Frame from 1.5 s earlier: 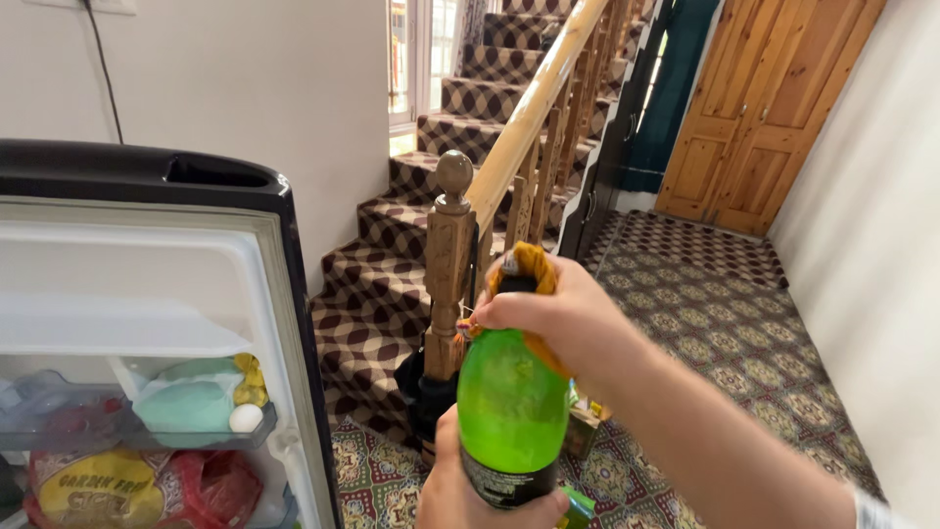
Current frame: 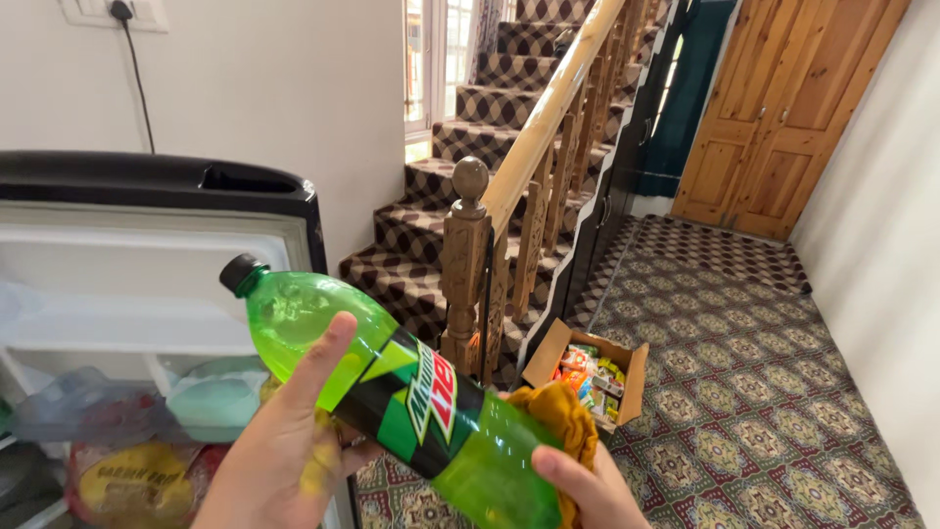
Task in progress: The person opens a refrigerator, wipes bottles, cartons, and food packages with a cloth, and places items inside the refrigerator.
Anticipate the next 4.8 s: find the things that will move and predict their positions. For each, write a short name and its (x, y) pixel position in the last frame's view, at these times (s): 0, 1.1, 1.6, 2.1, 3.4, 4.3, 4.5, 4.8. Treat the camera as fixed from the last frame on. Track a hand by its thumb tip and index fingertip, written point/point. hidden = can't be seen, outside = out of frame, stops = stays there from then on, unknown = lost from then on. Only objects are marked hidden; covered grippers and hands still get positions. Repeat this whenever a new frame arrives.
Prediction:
green Mountain Dew bottle: (411, 404) (427, 454) (347, 500) outside (295, 526) (300, 514) (302, 514) (306, 506)
mustard-yellow cloth: (560, 423) (366, 342) (389, 410) outside (311, 487) (313, 475) (316, 474) (325, 473)
left hand: (348, 341)/(362, 339) (478, 505)/(400, 411) outside/(325, 442) outside outside outside outside outside
right hand: (545, 448)/(513, 400) (380, 372)/(407, 351) (310, 374)/(298, 383) outside (301, 507)/(326, 478) (304, 493)/(327, 466) (305, 490)/(326, 464) (306, 484)/(326, 451)

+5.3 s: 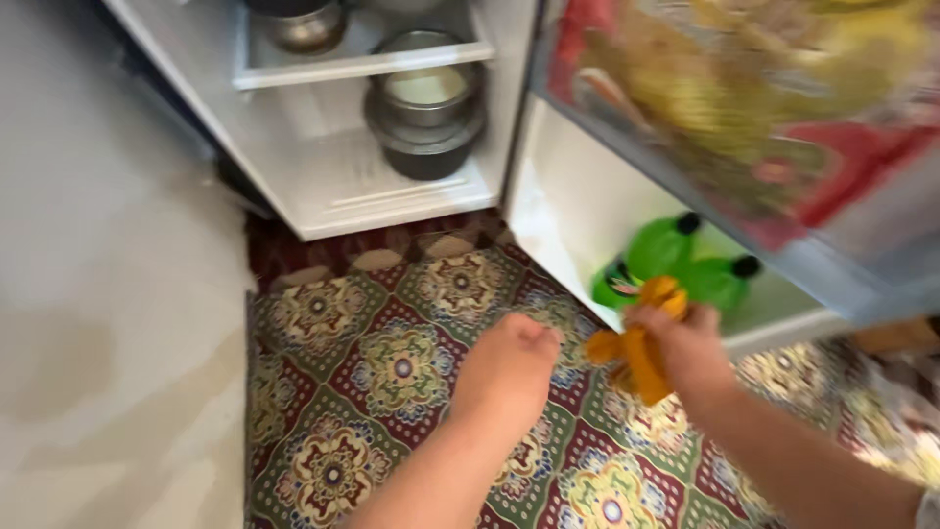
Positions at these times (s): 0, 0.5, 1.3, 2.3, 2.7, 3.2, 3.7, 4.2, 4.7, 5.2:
mustard-yellow cloth: (642, 341) outside outside outside outside outside outside hidden hidden hidden
left hand: (550, 339)/(535, 339) outside/(767, 501) outside outside outside outside outside unknown
right hand: (636, 308)/(669, 308) (849, 497)/(800, 497) outside outside outside outside unknown

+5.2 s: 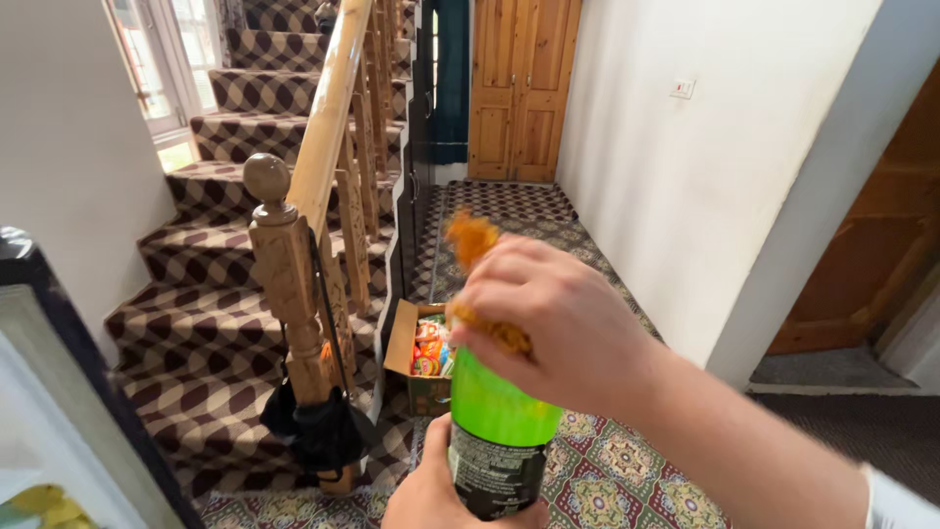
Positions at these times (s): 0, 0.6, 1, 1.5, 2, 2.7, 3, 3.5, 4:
green Mountain Dew bottle: (501, 426) (515, 392) (441, 354) (376, 374) (461, 357) (484, 362) (485, 394) (444, 385) (359, 359)
mustard-yellow cloth: (482, 279) (530, 260) (507, 379) (504, 448) (522, 423) (527, 275) (476, 269) (464, 275) (478, 422)
left hand: (538, 510)/(467, 411) (505, 464)/(484, 406) (496, 417)/(467, 354) (418, 373)/(379, 365) (464, 389)/(436, 363) (490, 336)/(470, 312) (443, 401)/(489, 380) (480, 408)/(430, 360) (237, 336)/(300, 299)
right hand: (458, 320)/(460, 293) (522, 227)/(504, 259) (498, 365)/(475, 357) (496, 404)/(480, 400) (506, 355)/(456, 363) (519, 266)/(519, 236) (452, 265)/(452, 272) (472, 258)/(458, 273) (488, 389)/(442, 392)

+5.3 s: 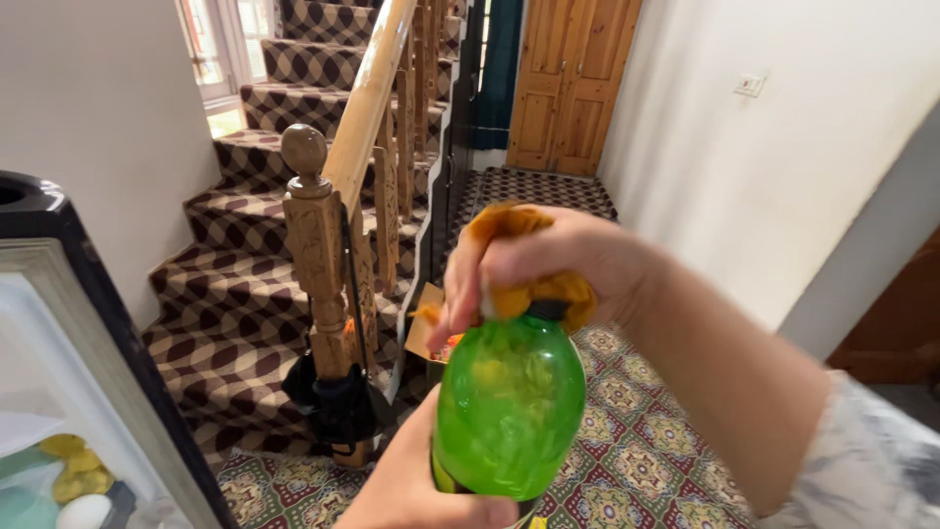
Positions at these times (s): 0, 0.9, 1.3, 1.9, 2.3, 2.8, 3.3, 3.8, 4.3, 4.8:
green Mountain Dew bottle: (508, 411) (333, 326) (356, 376) (337, 376) (410, 434) (439, 441) (286, 470) outside outside outside
mustard-yellow cloth: (526, 264) (461, 434) (494, 400) (510, 426) (362, 312) (393, 332) (390, 355) (164, 501) outside outside
left hand: (505, 498)/(509, 369) (358, 325)/(340, 301) (311, 353)/(339, 310) (352, 362)/(277, 340) (446, 446)/(390, 360) (439, 528)/(378, 380) (335, 522)/(235, 419) outside outside outside
right hand: (462, 308)/(451, 316) (452, 426)/(479, 379) (492, 390)/(443, 387) (520, 395)/(503, 398) (339, 296)/(339, 223) (348, 376)/(362, 374) (369, 305)/(385, 287) outside/(92, 494) outside outside

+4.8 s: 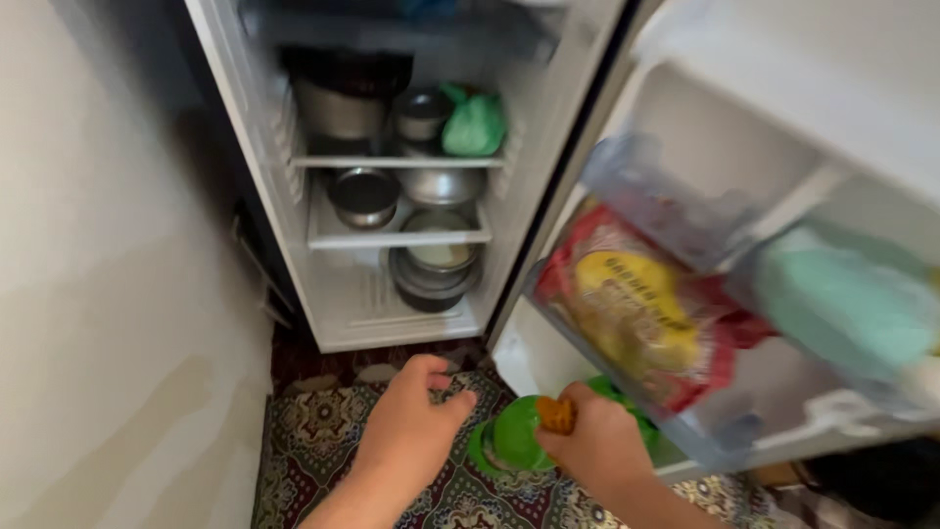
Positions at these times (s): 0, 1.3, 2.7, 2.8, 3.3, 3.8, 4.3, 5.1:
green Mountain Dew bottle: (513, 438) (572, 378) (547, 368) (547, 368) (547, 368) hidden hidden hidden
mustard-yellow cloth: (555, 416) (613, 354) (600, 471) (622, 504) outside outside outside outside
left hand: (470, 398)/(438, 375) (459, 408)/(445, 399) (573, 480)/(559, 499) (613, 514)/outside outside outside outside outside
right hand: (542, 436)/(563, 411) (596, 367)/(610, 358) (607, 429)/(599, 433) (633, 461)/(624, 461) outside outside outside outside

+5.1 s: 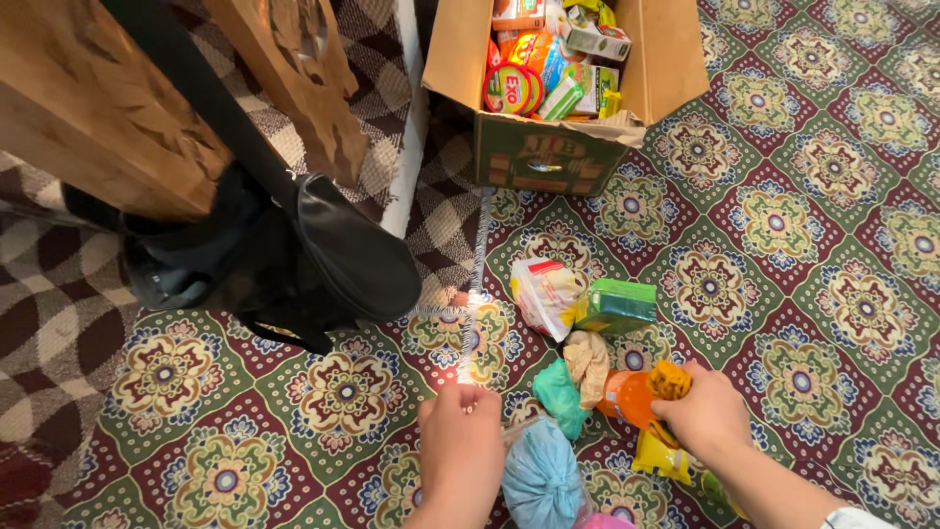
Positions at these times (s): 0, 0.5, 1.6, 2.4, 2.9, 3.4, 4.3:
orange Fanta bottle: (629, 395) outside hidden hidden hidden hidden hidden
mustard-yellow cloth: (668, 389) outside hidden hidden hidden hidden hidden
left hand: (489, 396)/(477, 403) outside unknown
right hand: (656, 405)/(679, 378) outside/(831, 501) unknown

